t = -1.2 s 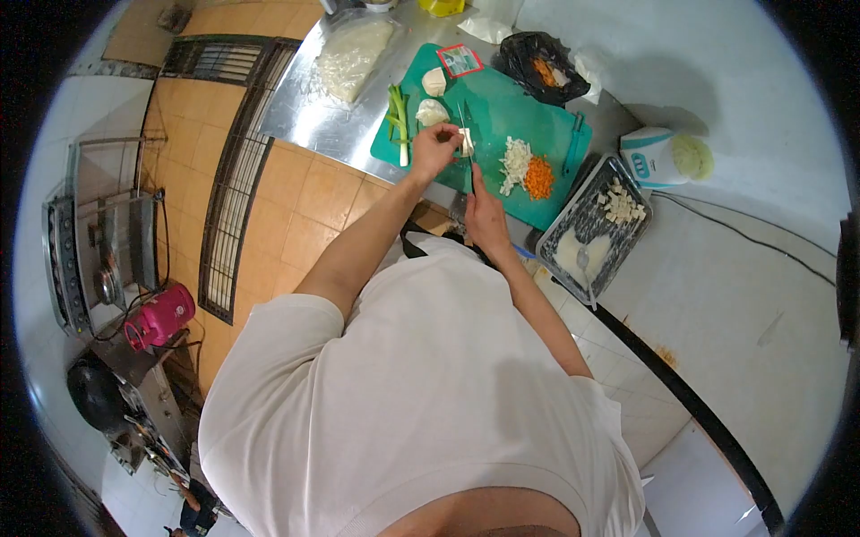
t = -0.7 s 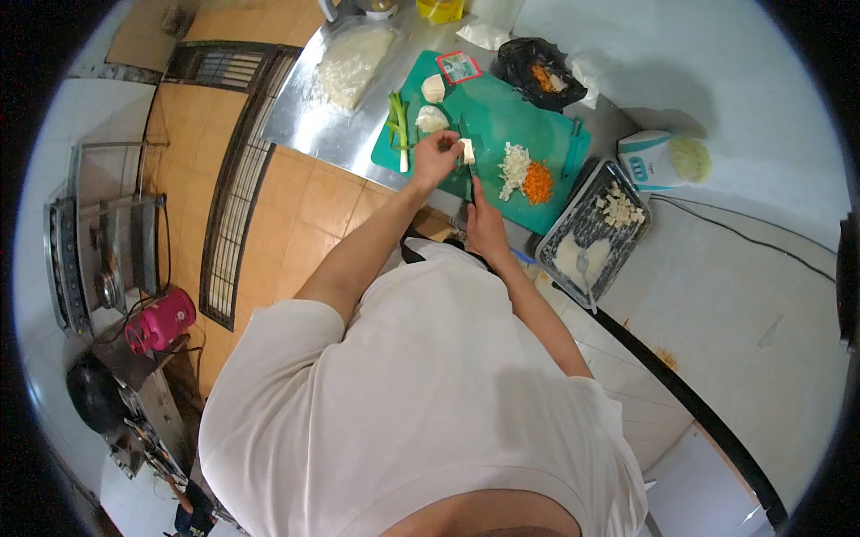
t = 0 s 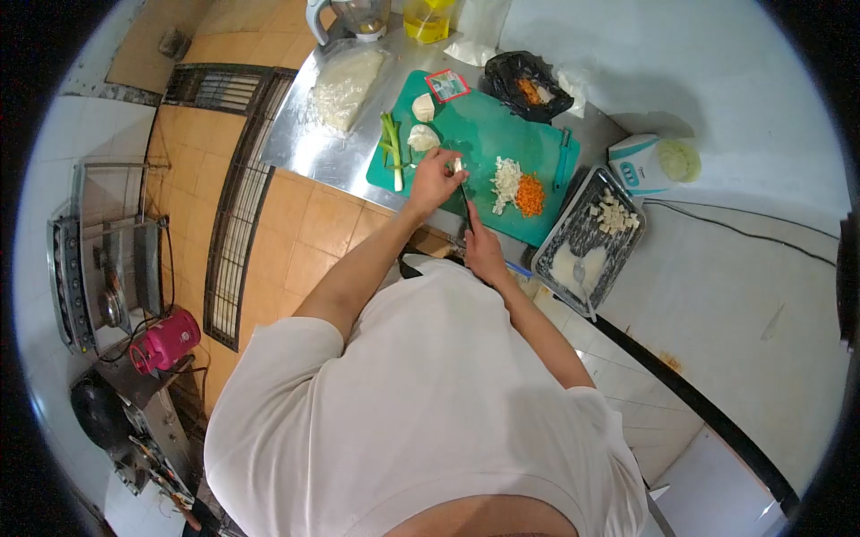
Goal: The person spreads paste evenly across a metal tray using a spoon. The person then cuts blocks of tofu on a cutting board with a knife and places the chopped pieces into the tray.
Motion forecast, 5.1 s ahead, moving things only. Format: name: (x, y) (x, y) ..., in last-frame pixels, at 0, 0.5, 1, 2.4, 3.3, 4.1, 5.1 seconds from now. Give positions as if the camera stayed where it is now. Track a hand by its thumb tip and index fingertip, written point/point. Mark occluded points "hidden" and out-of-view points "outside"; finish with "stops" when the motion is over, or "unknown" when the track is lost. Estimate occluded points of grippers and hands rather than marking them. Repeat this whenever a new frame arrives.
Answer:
black-handled kitchen knife: (465, 199) (494, 241) (525, 223) (473, 168) (468, 164) stops
sliced white tofu block: (457, 166) (455, 169) (477, 127) stops
white tofu block: (423, 107) (423, 107) (423, 107) (455, 147) stops
left hand: (468, 175)/(461, 155) (453, 172)/(451, 155) (472, 133)/(473, 111) (460, 162)/(455, 136) (458, 158)/(451, 137) stops
right hand: (467, 233)/(473, 200) (509, 280)/(509, 246) (524, 270)/(536, 240) (473, 205)/(483, 169) (469, 204)/(478, 170) stops

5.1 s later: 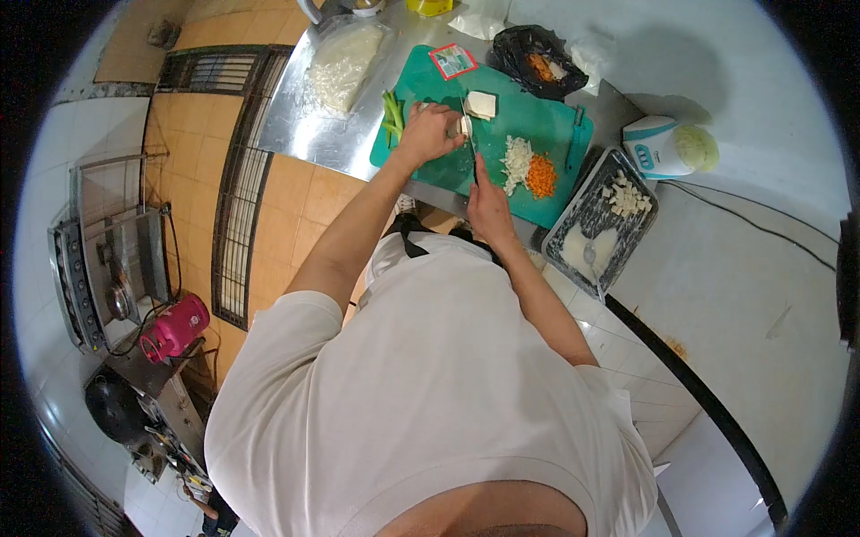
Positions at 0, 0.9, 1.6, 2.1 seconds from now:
black-handled kitchen knife: (473, 149) (477, 159) (485, 159) (505, 135)
left hand: (460, 140)/(457, 119) (461, 141)/(457, 117) (455, 144)/(451, 116) (469, 157)/(467, 121)
right hand: (473, 188)/(482, 154) (482, 190)/(487, 160) (490, 185)/(496, 155) (508, 177)/(511, 144)

